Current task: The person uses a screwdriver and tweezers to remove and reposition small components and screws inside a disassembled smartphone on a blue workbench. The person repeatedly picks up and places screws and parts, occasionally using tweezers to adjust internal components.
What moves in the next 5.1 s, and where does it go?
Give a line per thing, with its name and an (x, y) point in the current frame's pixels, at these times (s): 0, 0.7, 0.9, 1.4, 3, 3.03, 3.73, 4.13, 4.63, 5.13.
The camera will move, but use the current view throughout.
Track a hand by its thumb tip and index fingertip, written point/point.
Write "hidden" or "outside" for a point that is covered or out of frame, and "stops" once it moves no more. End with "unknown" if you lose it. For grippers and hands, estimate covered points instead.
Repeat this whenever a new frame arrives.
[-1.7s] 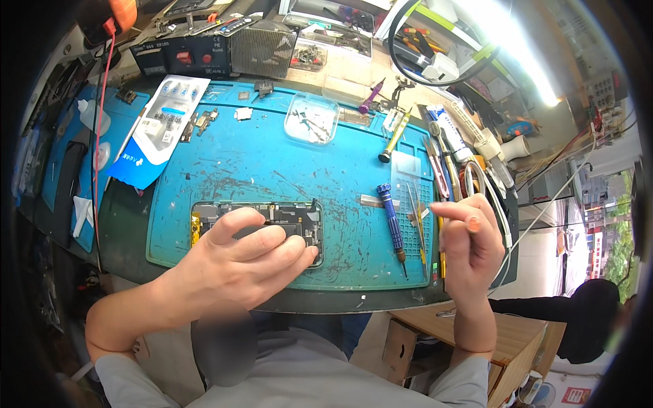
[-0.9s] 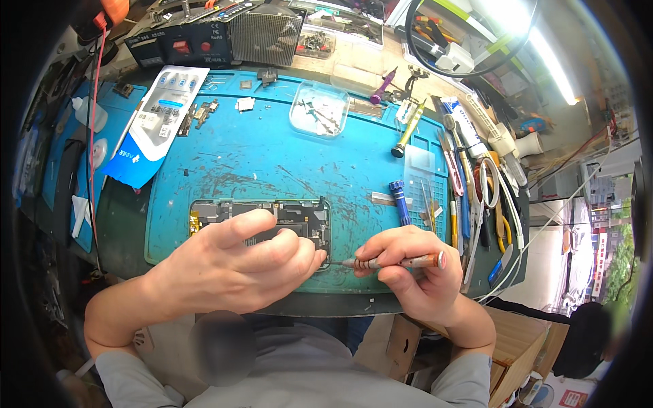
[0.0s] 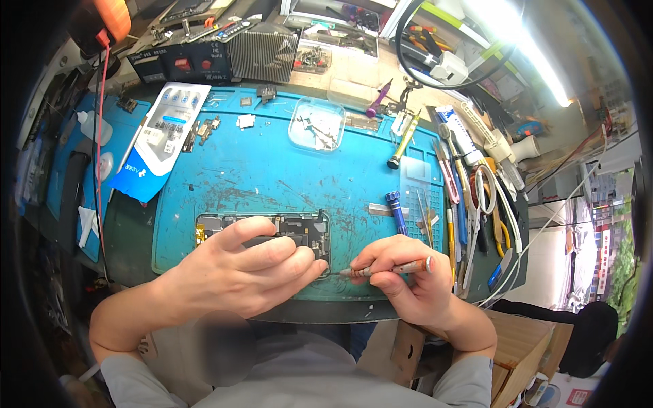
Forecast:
silver and orange screwdriver: (388, 270) (347, 118) (349, 113) (381, 177) (359, 246) (359, 245) (363, 245) (388, 207) (404, 214) (436, 202)
thin silver metal bracket: (319, 131) (319, 131) (317, 133) (336, 183) (332, 235) (332, 235) (346, 215) (354, 205) stops
left hand: (285, 277)/(315, 266) (296, 276)/(317, 265) (295, 276)/(317, 263) (297, 277)/(321, 263) (295, 277)/(319, 262) (294, 277)/(318, 262) (287, 282)/(318, 265) (291, 280)/(319, 263) (291, 279)/(315, 267) (291, 278)/(331, 275)
right hand: (364, 279)/(401, 235) (335, 137)/(349, 132) (340, 138)/(350, 136) (352, 208)/(367, 218) (337, 258)/(360, 264) (337, 258)/(360, 264) (339, 254)/(350, 258) (371, 210)/(389, 209) (428, 196)/(404, 172) (437, 200)/(489, 144)

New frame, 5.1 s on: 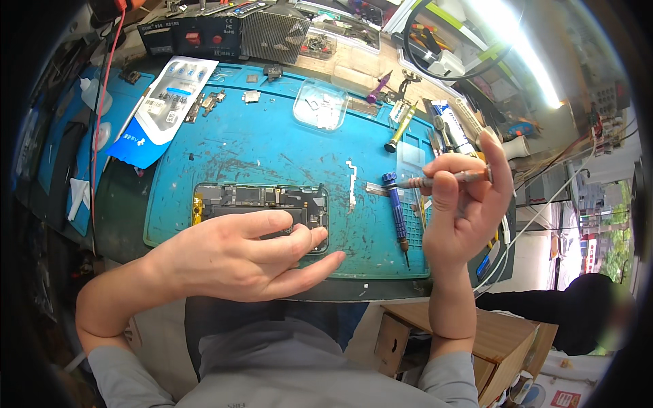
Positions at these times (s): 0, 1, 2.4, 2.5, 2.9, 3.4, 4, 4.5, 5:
silver and orange screwdriver: (434, 181) (370, 162) (372, 186) (377, 184) (420, 171) (372, 234) (350, 242) (333, 249) (358, 247)
thin silver metal bracket: (352, 184) (359, 199) (336, 217) (343, 219) (355, 197) stops
left hand: (286, 255)/(327, 252) (289, 260)/(323, 244) (279, 254)/(291, 256) (279, 254)/(291, 256) (281, 255)/(292, 255) (283, 252)/(311, 234) (287, 253)/(305, 236) stops
right hand: (435, 177)/(484, 130) (354, 178)/(364, 175) (341, 194)/(341, 189) (347, 192)/(346, 183) (392, 161)/(389, 159) (339, 249)/(356, 184) (321, 265)/(326, 233) (342, 266)/(320, 221) (343, 255)/(342, 205)

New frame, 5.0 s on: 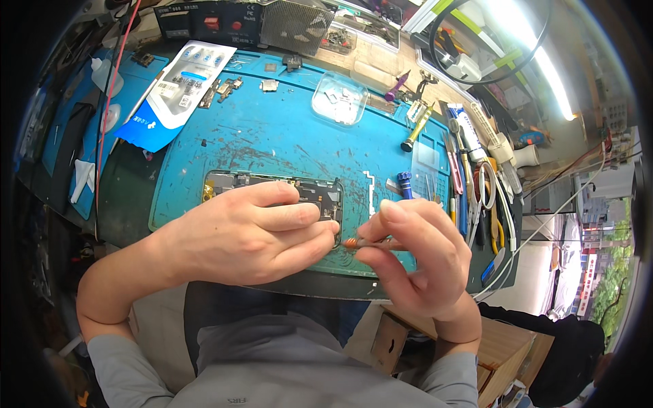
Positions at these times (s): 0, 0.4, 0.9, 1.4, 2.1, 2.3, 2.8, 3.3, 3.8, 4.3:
silver and orange screwdriver: (375, 244) (397, 234) (388, 230) (384, 229) (391, 237) (393, 239) (399, 246) (384, 239) (385, 241) (388, 244)
left hand: (297, 245)/(318, 234) (295, 249)/(326, 234) (296, 251)/(324, 238) (295, 251)/(323, 238) (298, 252)/(316, 237) (297, 253)/(315, 239) (304, 264)/(327, 239) (305, 263)/(320, 241) (306, 260)/(317, 242) (303, 266)/(322, 238)
right hand: (357, 252)/(365, 200) (378, 238)/(421, 172) (367, 235)/(397, 173) (365, 234)/(391, 173) (358, 255)/(356, 225) (359, 248)/(354, 223) (376, 251)/(422, 176) (361, 250)/(405, 158) (360, 256)/(406, 162) (360, 254)/(398, 175)

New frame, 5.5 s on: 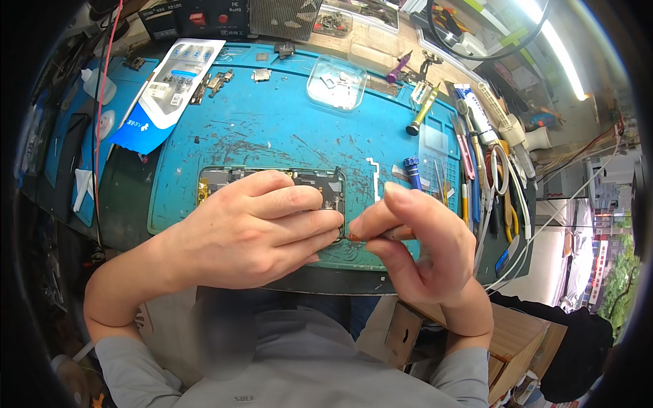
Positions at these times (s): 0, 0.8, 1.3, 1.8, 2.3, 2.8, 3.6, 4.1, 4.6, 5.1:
silver and orange screwdriver: (386, 235) (360, 239) (359, 239) (363, 239) (414, 218) (461, 196) (441, 216) (446, 211) stops
left hand: (302, 257)/(328, 234) (308, 253)/(326, 230) (305, 251)/(324, 231) (300, 252)/(323, 231) (292, 242)/(322, 213) (284, 245)/(325, 225) (286, 258)/(315, 239) (323, 306)/(360, 278) (366, 385)/(461, 395) (239, 247)/(236, 177)
right hand: (367, 238)/(368, 186) (351, 261)/(347, 218) (349, 259)/(348, 208) (357, 249)/(353, 200) (361, 242)/(348, 195) (462, 192)/(506, 122) (432, 223)/(445, 189) (424, 276)/(454, 250) (389, 314)/(417, 283) (439, 214)/(453, 197)

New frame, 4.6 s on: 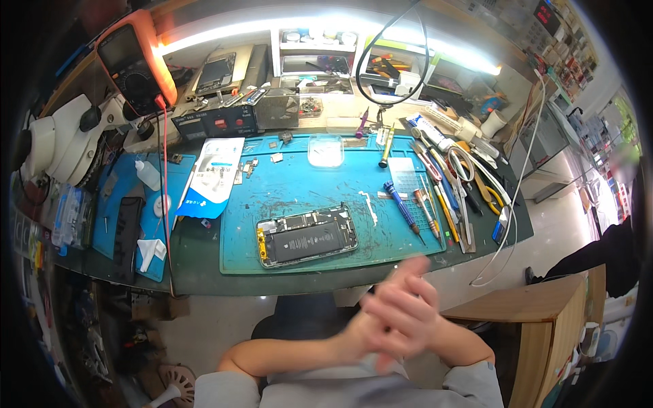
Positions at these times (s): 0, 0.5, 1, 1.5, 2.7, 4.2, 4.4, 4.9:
metal tweezers with yellow label: (430, 201) (430, 201) (430, 201) (421, 229) (414, 222) (386, 259) stops
left hand: (392, 319)/(464, 304) (284, 275)/(275, 225) (278, 269)/(300, 210) (298, 279)/(313, 241) (304, 267)/(332, 232) (328, 302)/(320, 280) (327, 303)/(318, 280) (325, 307)/(316, 282)
right hand: (406, 294)/(415, 262) (415, 213)/(420, 198) (427, 213)/(428, 192) (429, 232)/(405, 197) (391, 239)/(383, 224) (359, 274)/(354, 268) (359, 273)/(354, 269) (354, 270)/(352, 268)

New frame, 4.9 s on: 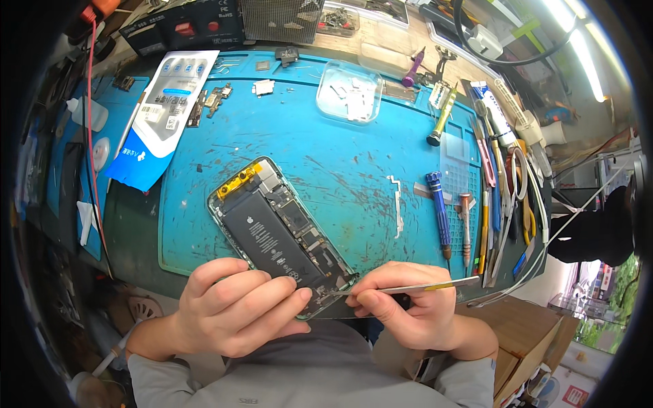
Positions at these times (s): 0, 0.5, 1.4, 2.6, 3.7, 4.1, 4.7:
metal tweezers with yellow label: (410, 289) (400, 269) (396, 266) (395, 261) (394, 262) (395, 263) (396, 271)
right hand: (358, 296)/(355, 290) (355, 279)/(350, 289) (353, 278)/(351, 289) (356, 273)/(350, 294) (354, 273)/(351, 294) (355, 274)/(349, 287) (353, 282)/(346, 282)

